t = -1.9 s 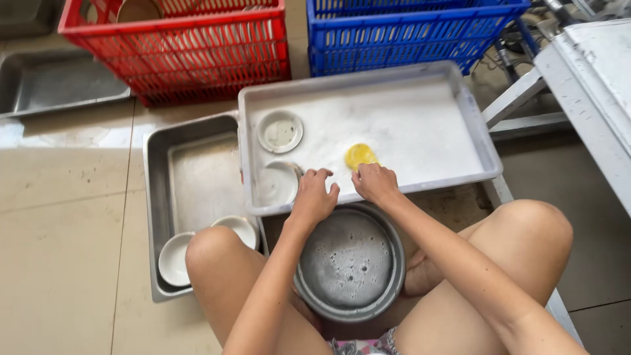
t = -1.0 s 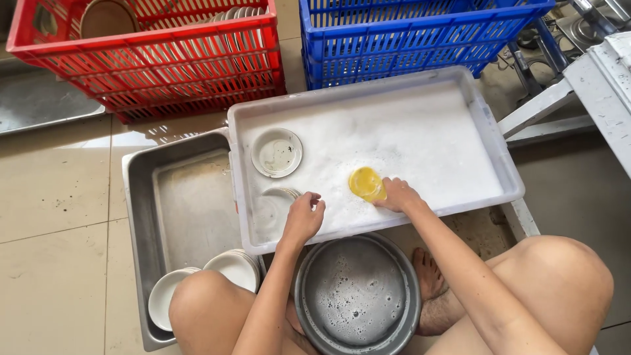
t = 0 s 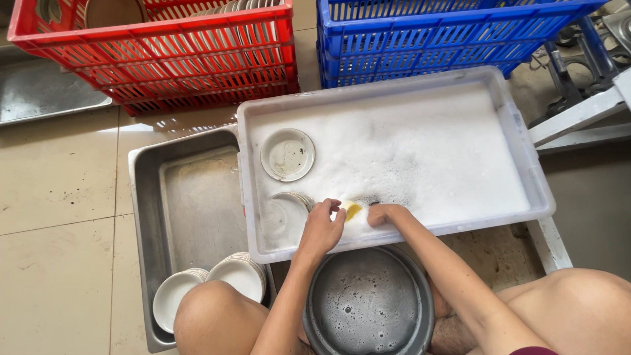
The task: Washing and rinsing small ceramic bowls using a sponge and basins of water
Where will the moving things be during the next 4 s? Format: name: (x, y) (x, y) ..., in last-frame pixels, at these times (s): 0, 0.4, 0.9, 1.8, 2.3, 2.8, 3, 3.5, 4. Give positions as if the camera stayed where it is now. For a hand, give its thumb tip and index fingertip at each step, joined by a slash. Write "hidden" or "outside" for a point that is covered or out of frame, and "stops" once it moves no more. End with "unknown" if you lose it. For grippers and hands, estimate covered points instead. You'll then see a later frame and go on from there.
yellow sponge: (354, 212) (343, 200) (344, 206) (345, 204) (345, 196) (375, 199) (379, 201) (362, 203) (350, 216)
small white ceramic bowl: hidden hidden hidden hidden hidden (379, 165) (383, 167) (366, 171) (337, 180)
left hand: (343, 210)/(339, 204) (342, 205)/(339, 200) (335, 208)/(332, 202) (344, 220)/(340, 211) (343, 221)/(337, 211) (343, 230)/(337, 218) (346, 227)/(341, 216) (333, 213)/(320, 203) (324, 191)/(329, 197)
right hand: (375, 224)/(373, 226) (344, 193)/(346, 200) (356, 205)/(359, 202) (355, 215)/(358, 214) (357, 204)/(363, 196) (384, 192)/(391, 173) (389, 195)/(396, 174) (375, 193)/(383, 163) (353, 200)/(355, 171)

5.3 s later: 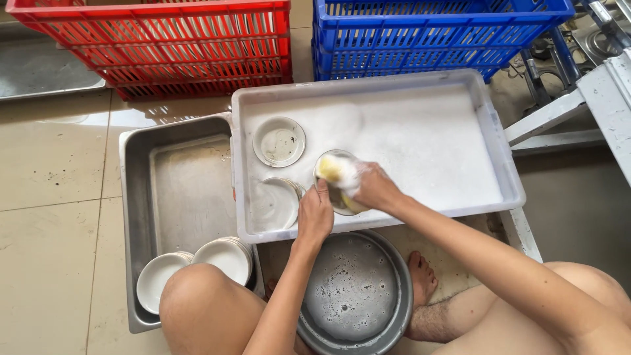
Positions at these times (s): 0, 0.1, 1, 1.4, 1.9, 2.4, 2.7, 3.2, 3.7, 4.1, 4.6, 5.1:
yellow sponge: (338, 179) (339, 183) (370, 171) (372, 166) (367, 162) (386, 181) (389, 194) (336, 188) (327, 201) (337, 187) (331, 190) (342, 181)
small white ceramic bowl: (337, 181) (338, 181) (341, 183) (347, 180) (332, 179) (330, 183) (326, 177) (323, 175) (317, 178) (326, 174) (329, 165) (331, 170)
left hand: (321, 178)/(329, 195) (318, 178)/(326, 195) (318, 184)/(322, 179) (337, 190)/(340, 177) (329, 176)/(312, 179) (303, 173)/(313, 197) (296, 172)/(310, 190) (297, 175)/(306, 186) (291, 182)/(301, 191) (302, 172)/(309, 182) (303, 166)/(311, 177) (308, 167)/(315, 179)
right hand: (338, 189)/(334, 177) (340, 188)/(338, 175) (363, 154)/(355, 168) (358, 148)/(349, 154) (370, 146)/(369, 151) (380, 192)/(387, 171) (398, 205)/(393, 192) (337, 199)/(333, 180) (327, 209)/(332, 205) (347, 197)/(346, 194) (338, 201)/(337, 197) (348, 195)/(348, 186)

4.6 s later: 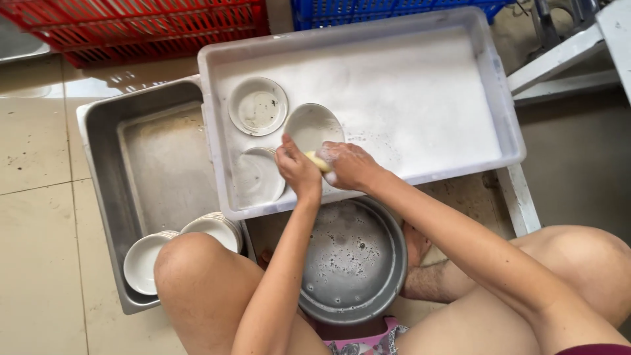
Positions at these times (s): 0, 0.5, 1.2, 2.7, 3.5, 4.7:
yellow sponge: (318, 162) (330, 151) (333, 143) (331, 156) (312, 139) (317, 154)
small white ceramic bowl: (314, 135) (317, 141) (320, 143) (315, 145) (320, 145) (304, 145)
left hand: (286, 137)/(295, 148) (291, 138)/(300, 150) (297, 137)/(304, 148) (294, 135)/(297, 145) (294, 138)/(307, 157) (279, 138)/(291, 154)
right hand: (327, 173)/(326, 169) (338, 166)/(337, 156) (348, 151)/(344, 152) (327, 155)/(332, 155) (314, 142)/(311, 140) (322, 158)/(322, 154)

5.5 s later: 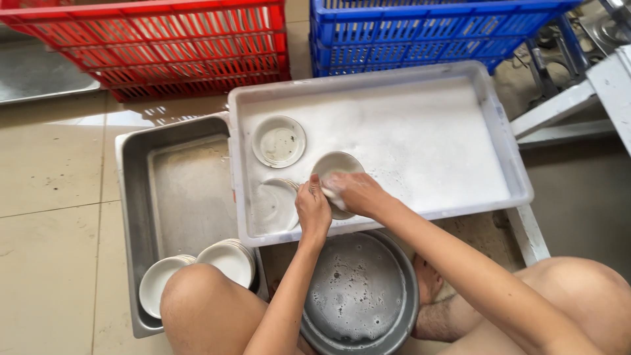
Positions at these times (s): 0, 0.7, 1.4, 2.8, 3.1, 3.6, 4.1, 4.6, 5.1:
yellow sponge: (334, 193) (361, 157) (357, 163) (355, 165) (352, 165) (342, 158) (333, 170) (349, 164) (354, 166)
small white ceramic bowl: (338, 183) (341, 179) (349, 197) (326, 175) (324, 175) (309, 162) (318, 161) (325, 164) (324, 169)
left hand: (313, 174)/(321, 192) (337, 177)/(349, 188) (314, 157)/(355, 166) (311, 173)/(330, 165) (309, 172)/(329, 165) (294, 161)/(311, 150) (309, 166)/(324, 161) (313, 166)/(330, 161) (311, 167)/(326, 169)
right hand: (334, 193)/(329, 187) (365, 131)/(341, 139) (344, 140)/(339, 148) (341, 168)/(351, 167) (341, 165)/(351, 166) (336, 177)/(344, 150) (339, 188)/(336, 166) (343, 183)/(346, 157) (356, 185)/(357, 162)

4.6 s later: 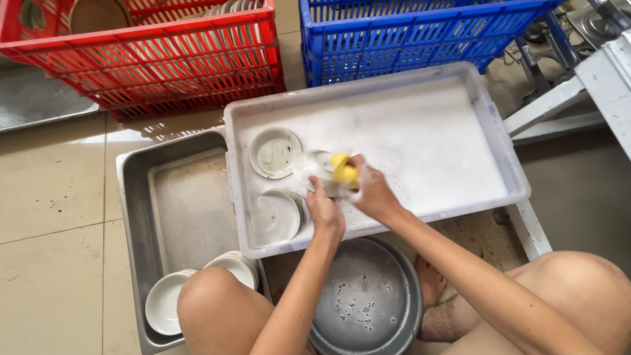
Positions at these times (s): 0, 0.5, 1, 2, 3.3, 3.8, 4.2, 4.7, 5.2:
yellow sponge: (344, 172) (350, 173) (333, 188) (386, 141) (353, 153) (363, 146) (390, 131) (392, 167) (388, 168)
small white ceramic bowl: (321, 173) (321, 178) (310, 174) (325, 172) (349, 190) (353, 189) (348, 183) (334, 180) (332, 183)
left hand: (310, 175)/(326, 170) (308, 177)/(323, 177) (302, 182)/(318, 177) (301, 177)/(313, 170) (340, 191)/(352, 193) (340, 187)/(355, 194) (321, 181)/(336, 181) (303, 178)/(315, 172) (339, 186)/(314, 171)
right hand: (340, 191)/(341, 165) (353, 192)/(353, 169) (336, 206)/(332, 179) (382, 148)/(395, 130) (373, 167)/(355, 143) (368, 165)/(368, 138) (391, 132)/(402, 125) (390, 179)/(404, 158) (386, 180)/(402, 153)

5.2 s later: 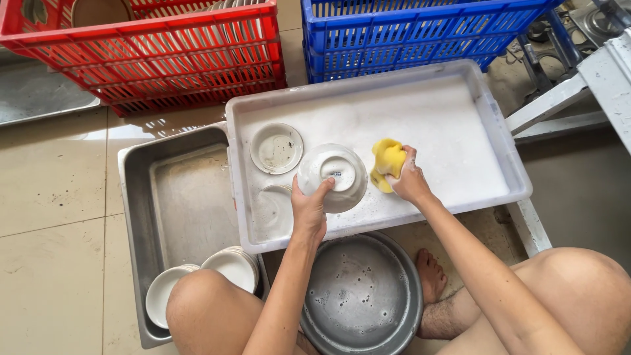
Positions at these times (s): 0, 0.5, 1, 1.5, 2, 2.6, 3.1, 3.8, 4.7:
yellow sponge: (388, 164) (392, 165) (379, 167) (361, 205) (359, 195) (324, 162) (334, 165) (336, 164) (333, 171)
small white ceramic bowl: (332, 177) (327, 178) (327, 179) (324, 179) (320, 180) (325, 180) (330, 187) (330, 184) (316, 189)
left hand: (340, 180)/(315, 165) (334, 180)/(310, 166) (333, 181)/(310, 166) (331, 180)/(308, 166) (330, 183)/(308, 168) (339, 196)/(328, 179) (340, 202)/(332, 186) (341, 197)/(331, 187) (329, 187)/(307, 179)
right hand: (387, 176)/(402, 149) (399, 183)/(402, 160) (385, 182)/(388, 150) (364, 215)/(366, 200) (366, 206)/(360, 198) (339, 176)/(327, 166) (339, 179)/(337, 154) (343, 177)/(333, 159) (347, 182)/(335, 173)

